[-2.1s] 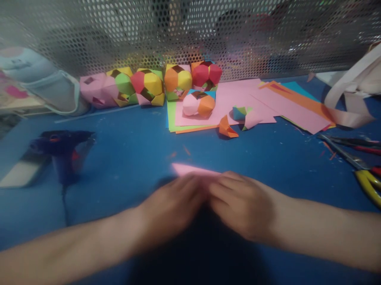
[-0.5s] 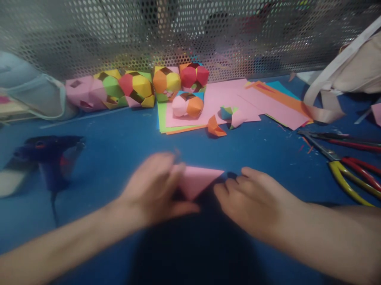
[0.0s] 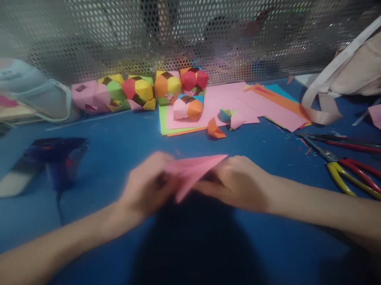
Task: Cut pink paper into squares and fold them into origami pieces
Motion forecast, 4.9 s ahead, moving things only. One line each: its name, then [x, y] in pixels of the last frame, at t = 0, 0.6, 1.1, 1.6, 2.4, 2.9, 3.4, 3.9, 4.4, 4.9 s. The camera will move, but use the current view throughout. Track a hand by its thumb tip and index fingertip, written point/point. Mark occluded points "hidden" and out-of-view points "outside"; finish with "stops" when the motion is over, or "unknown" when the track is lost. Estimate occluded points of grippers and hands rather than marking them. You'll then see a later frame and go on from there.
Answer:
small pink paper square: [189, 173] [192, 168] [192, 173] [192, 181] [188, 168] [184, 166] [189, 172] [183, 166] [183, 167] [191, 178]
left hand: [177, 172]/[177, 174] [174, 165]/[172, 162] [172, 172]/[180, 164] [178, 174]/[189, 172] [179, 167]/[177, 160] [177, 164]/[175, 149] [178, 168]/[177, 153] [182, 166]/[176, 148] [181, 165]/[176, 149] [182, 166]/[188, 164]
right hand: [190, 186]/[211, 188] [210, 162]/[218, 162] [206, 169]/[189, 154] [201, 167]/[189, 168] [202, 163]/[193, 144] [198, 159]/[196, 145] [196, 155]/[202, 150] [194, 163]/[195, 158] [193, 163]/[195, 160] [189, 158]/[199, 159]

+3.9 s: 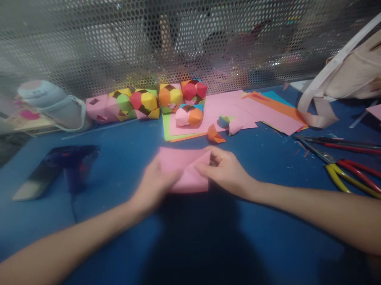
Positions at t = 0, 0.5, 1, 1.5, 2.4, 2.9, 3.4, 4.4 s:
small pink paper square: [185, 169] [185, 170] [193, 180] [187, 184] stops
left hand: [184, 169]/[178, 153] [183, 168]/[179, 153] [185, 168]/[190, 167] [188, 171]/[192, 177] [186, 170]/[187, 177] [188, 172]/[188, 180] [190, 172]/[191, 178] [188, 170]/[190, 175]
right hand: [196, 166]/[196, 161] [195, 166]/[197, 163] [191, 161]/[200, 162] [186, 176]/[189, 174] [192, 170]/[194, 171] [193, 172]/[191, 172] [201, 171]/[189, 178] [198, 172]/[187, 176]

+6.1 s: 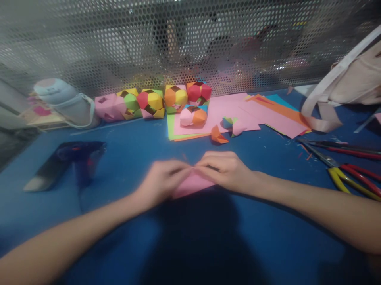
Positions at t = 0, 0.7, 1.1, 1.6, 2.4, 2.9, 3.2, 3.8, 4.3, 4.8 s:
small pink paper square: [192, 182] [192, 187] [192, 178] [194, 173] [191, 183] [190, 183] [191, 183] [190, 188] stops
left hand: [192, 171]/[193, 175] [190, 172]/[181, 178] [188, 168]/[179, 173] [189, 167]/[179, 170] [194, 171]/[190, 171] [188, 163]/[186, 179] [188, 166]/[186, 182] [188, 169]/[187, 183] [191, 175]/[192, 183] [191, 174]/[190, 179]
right hand: [196, 170]/[196, 174] [196, 168]/[192, 168] [197, 165]/[198, 161] [198, 162]/[200, 164] [197, 164]/[194, 168] [199, 163]/[197, 169] [199, 163]/[196, 169] [197, 166]/[195, 172] stops

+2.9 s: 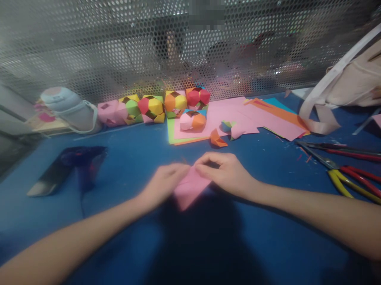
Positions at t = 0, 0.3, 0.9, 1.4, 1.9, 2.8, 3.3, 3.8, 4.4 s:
small pink paper square: [190, 187] [191, 187] [190, 191] [192, 193] [193, 191] [195, 182] stops
left hand: [188, 167]/[186, 182] [188, 169]/[186, 185] [188, 172]/[187, 187] [191, 179]/[192, 186] [191, 178]/[190, 183] [188, 172]/[179, 176] [189, 171]/[178, 176] [189, 170]/[178, 175] [190, 173]/[184, 172]
right hand: [199, 167]/[197, 172] [198, 167]/[195, 173] [196, 170]/[195, 175] [195, 174]/[195, 179] [194, 175]/[196, 178] [199, 169]/[201, 173] [196, 167]/[202, 169] [199, 170]/[200, 178] [194, 167]/[194, 171]

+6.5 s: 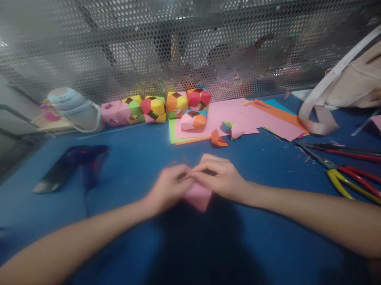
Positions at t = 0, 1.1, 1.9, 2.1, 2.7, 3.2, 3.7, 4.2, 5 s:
small pink paper square: [198, 193] [188, 168] [182, 168] [181, 167] [182, 168] [183, 167] [182, 169] [186, 164] [186, 168]
left hand: [192, 178]/[191, 184] [178, 167]/[178, 164] [186, 162]/[182, 161] [185, 160]/[184, 158] [181, 159]/[183, 166] [179, 156]/[184, 164] [179, 155]/[184, 165] [185, 159]/[182, 165] [183, 160]/[185, 164]
right hand: [192, 174]/[191, 177] [193, 170]/[194, 166] [185, 159]/[186, 161] [187, 159]/[187, 160] [185, 162]/[188, 165] [183, 160]/[185, 161] [181, 162]/[183, 165] [188, 156]/[195, 165] [186, 155]/[181, 161]

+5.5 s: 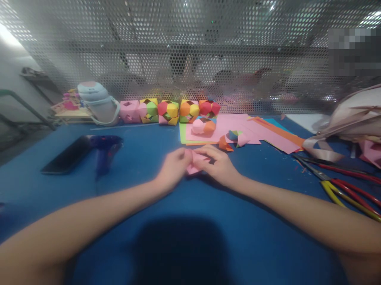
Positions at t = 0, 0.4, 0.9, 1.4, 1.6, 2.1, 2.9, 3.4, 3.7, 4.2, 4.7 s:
right hand: [194, 160]/[191, 156] [201, 154]/[200, 158] [204, 150]/[203, 153] [197, 155]/[198, 157] [197, 157]/[198, 158] [195, 157]/[196, 156] [196, 155]/[202, 162] [195, 157]/[201, 165] [194, 158]/[203, 167] [196, 158]/[200, 164] [196, 159]/[204, 168]

